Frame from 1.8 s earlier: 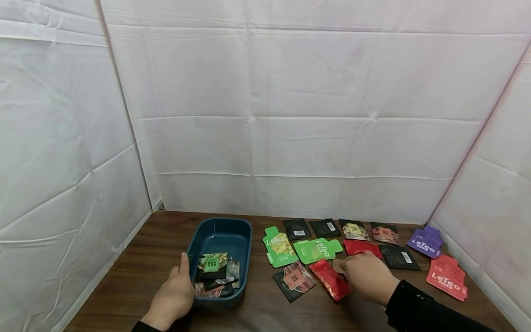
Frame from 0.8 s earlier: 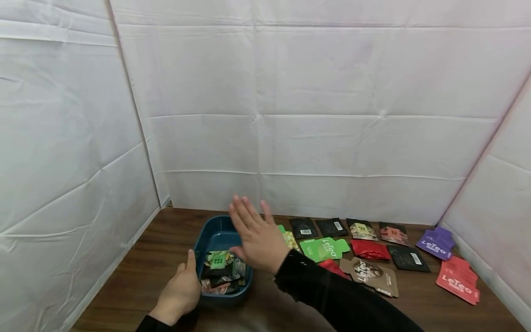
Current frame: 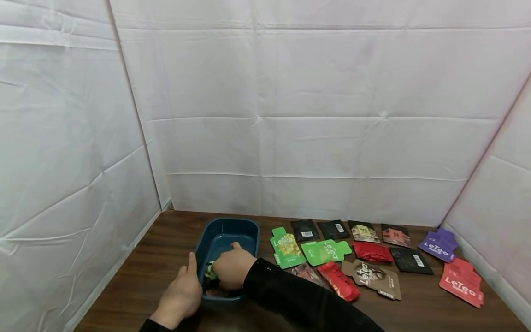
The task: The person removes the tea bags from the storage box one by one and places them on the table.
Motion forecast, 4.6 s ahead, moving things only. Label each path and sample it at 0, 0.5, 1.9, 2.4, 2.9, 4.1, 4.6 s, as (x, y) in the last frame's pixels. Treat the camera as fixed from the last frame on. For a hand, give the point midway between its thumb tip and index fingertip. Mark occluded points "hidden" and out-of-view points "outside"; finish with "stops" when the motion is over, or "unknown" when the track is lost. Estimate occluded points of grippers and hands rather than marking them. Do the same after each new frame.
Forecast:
black tea bag with light green label: (211, 271) (220, 263) (423, 293) stops
right hand: (223, 279) (234, 258) (442, 298) (426, 284) (302, 238) (242, 281) (240, 283)

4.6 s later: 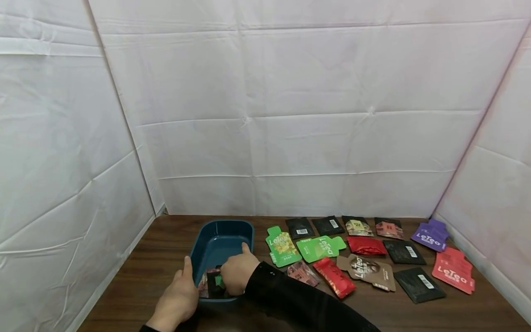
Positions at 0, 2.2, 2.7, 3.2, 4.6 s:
black tea bag with green label: (217, 283) hidden hidden (495, 313) (495, 313)

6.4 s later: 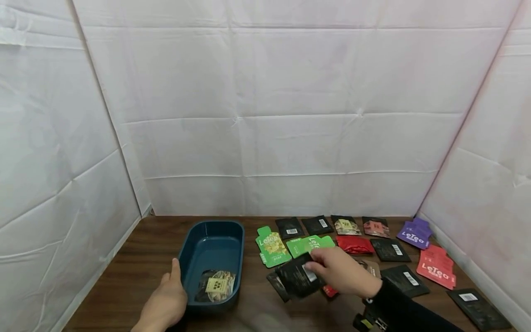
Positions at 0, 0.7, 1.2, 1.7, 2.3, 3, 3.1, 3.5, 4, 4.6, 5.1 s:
black tea bag with red label: (300, 276) (310, 314) (303, 315) (303, 315) (303, 315) (301, 310) (300, 308) (294, 302) (302, 296) stops
black tea bag with yellow label: (216, 286) (216, 286) (216, 286) (216, 286) (216, 286) (216, 286) (216, 286) (216, 286) (216, 286) (203, 283) (205, 278)
green and yellow tea pouch: (272, 246) (272, 246) (272, 246) (268, 237) stops
black tea bag with pink label: (278, 285) (278, 285) (278, 285) (278, 285) (280, 279) (281, 271) stops
right hand: (311, 265) (318, 294) (288, 271) (267, 255) (287, 278) (304, 305) unknown

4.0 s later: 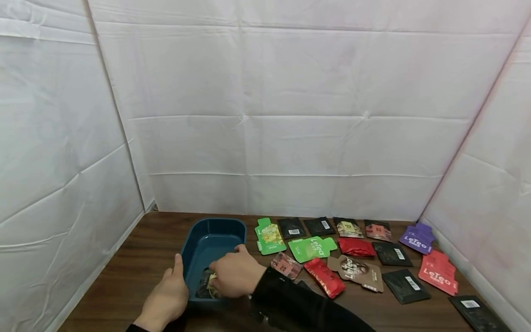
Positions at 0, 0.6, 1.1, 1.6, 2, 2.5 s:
black tea bag with yellow label: (209, 284) (206, 279) (209, 274) (212, 269) (283, 255) (367, 297)
right hand: (217, 277) (223, 278) (218, 282) (220, 267) (289, 253) (373, 288)

